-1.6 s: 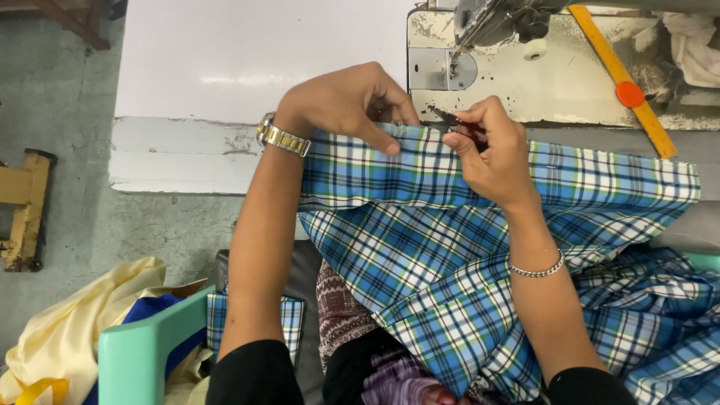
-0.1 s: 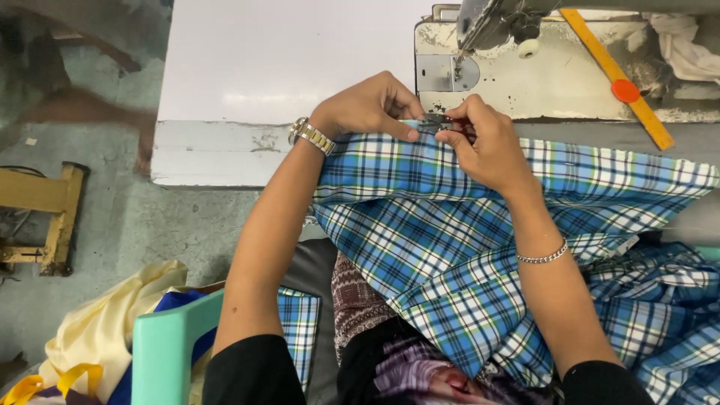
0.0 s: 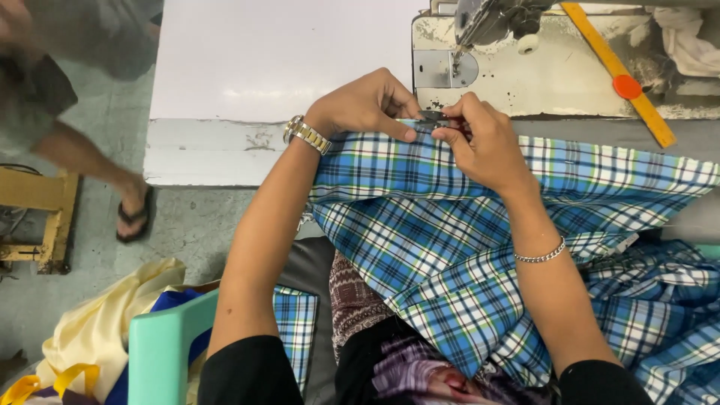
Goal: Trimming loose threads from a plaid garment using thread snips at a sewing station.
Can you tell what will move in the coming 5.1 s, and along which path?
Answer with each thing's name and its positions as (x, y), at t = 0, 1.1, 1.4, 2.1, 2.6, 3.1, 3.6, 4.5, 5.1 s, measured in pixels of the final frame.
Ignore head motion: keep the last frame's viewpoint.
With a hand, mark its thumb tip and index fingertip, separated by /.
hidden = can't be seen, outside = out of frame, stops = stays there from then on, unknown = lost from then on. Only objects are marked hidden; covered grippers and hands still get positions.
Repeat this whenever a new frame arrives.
blue plaid garment: (493, 247) (489, 242) (487, 240) (484, 243) (491, 243) (515, 242) (482, 233) (478, 240) (478, 240)
red-handled thread snips: (448, 121) (458, 129) (477, 111) (463, 120) (465, 127) (488, 124) (441, 122) (439, 126) (438, 127)
left hand: (421, 140)/(422, 137) (417, 140)/(429, 134) (379, 95)/(390, 110) (372, 122)/(343, 127) (378, 134)/(377, 130) (420, 132)/(414, 127) (413, 124)/(408, 126) (407, 134)/(413, 132) (407, 138)/(413, 135)
right hand: (437, 129)/(452, 120) (441, 127)/(456, 129) (462, 109)/(474, 109) (445, 126)/(457, 115) (450, 136)/(457, 123) (473, 134)/(479, 118) (423, 128)/(440, 123) (430, 129)/(448, 134) (426, 131)/(446, 135)

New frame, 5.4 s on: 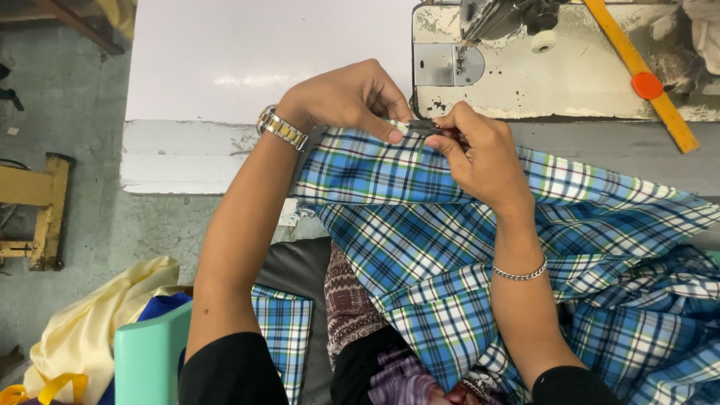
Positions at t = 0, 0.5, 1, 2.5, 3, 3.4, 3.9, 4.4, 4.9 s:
left hand: (405, 144)/(410, 138) (401, 143)/(402, 140) (399, 148)/(404, 142) (401, 155)/(398, 149) (389, 155)/(384, 149) (402, 147)/(398, 140) (412, 144)/(410, 137) (414, 141)/(413, 130) (421, 134)/(434, 102)

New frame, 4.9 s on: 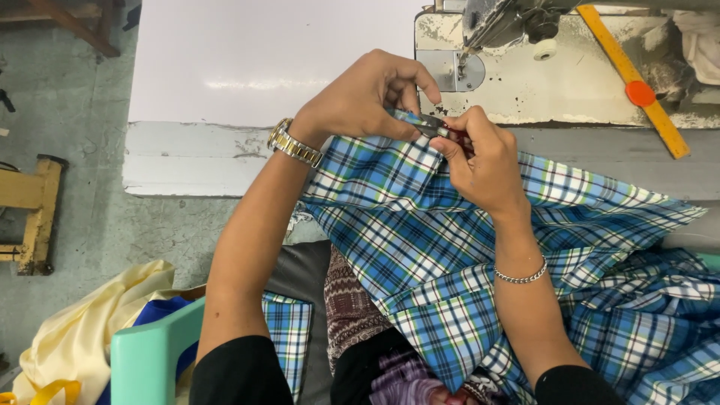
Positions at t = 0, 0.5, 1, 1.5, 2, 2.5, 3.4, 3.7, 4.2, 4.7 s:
left hand: (425, 139)/(439, 107) (427, 140)/(440, 110) (427, 139)/(443, 97) (426, 140)/(444, 98) (425, 141)/(444, 98) (421, 142)/(442, 99) (423, 129)/(414, 125) (422, 128)/(418, 125) (427, 135)/(422, 132) (422, 143)/(419, 138)

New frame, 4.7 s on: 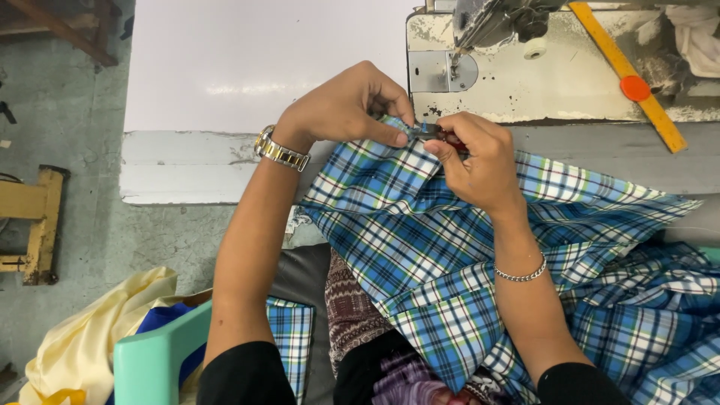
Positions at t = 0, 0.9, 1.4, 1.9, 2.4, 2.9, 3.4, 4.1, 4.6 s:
left hand: (415, 144)/(412, 139) (417, 148)/(415, 138) (420, 152)/(420, 138) (420, 151)/(418, 137) (425, 145)/(429, 112) (428, 148)/(434, 115) stops

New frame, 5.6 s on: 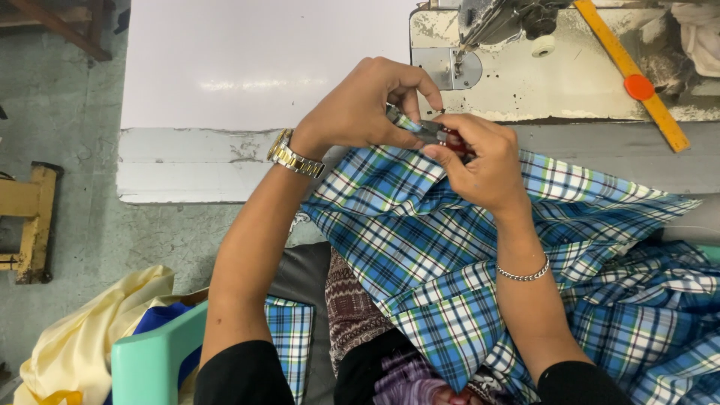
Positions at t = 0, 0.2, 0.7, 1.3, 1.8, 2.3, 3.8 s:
left hand: (431, 149)/(438, 113) (426, 143)/(436, 109) (429, 140)/(436, 109) (429, 139)/(437, 111) (427, 130)/(432, 101) (434, 136)/(438, 110) (436, 134)/(442, 102)
right hand: (421, 148)/(433, 126) (440, 145)/(436, 139) (432, 146)/(440, 132) (435, 142)/(442, 132) (438, 132)/(450, 135) (438, 142)/(446, 131) (435, 132)/(445, 129)

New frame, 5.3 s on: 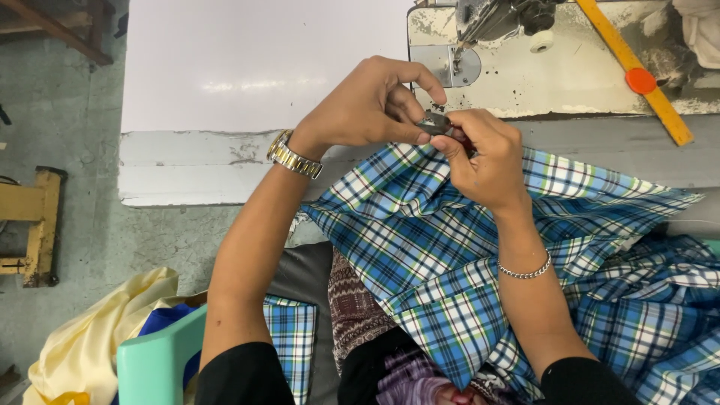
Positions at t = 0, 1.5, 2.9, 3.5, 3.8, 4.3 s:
red-handled thread snips: (451, 129) (462, 137) (455, 141) (489, 110) (459, 128) (458, 115)
left hand: (434, 140)/(444, 109) (433, 134)/(449, 93) (435, 143)/(451, 110) (435, 104)/(432, 87) (420, 113)/(422, 92) (329, 121)/(349, 86)
right hand: (434, 136)/(441, 128) (450, 135)/(460, 134) (440, 144)/(453, 137) (478, 109)/(480, 89) (442, 138)/(448, 112) (441, 122)/(452, 102)

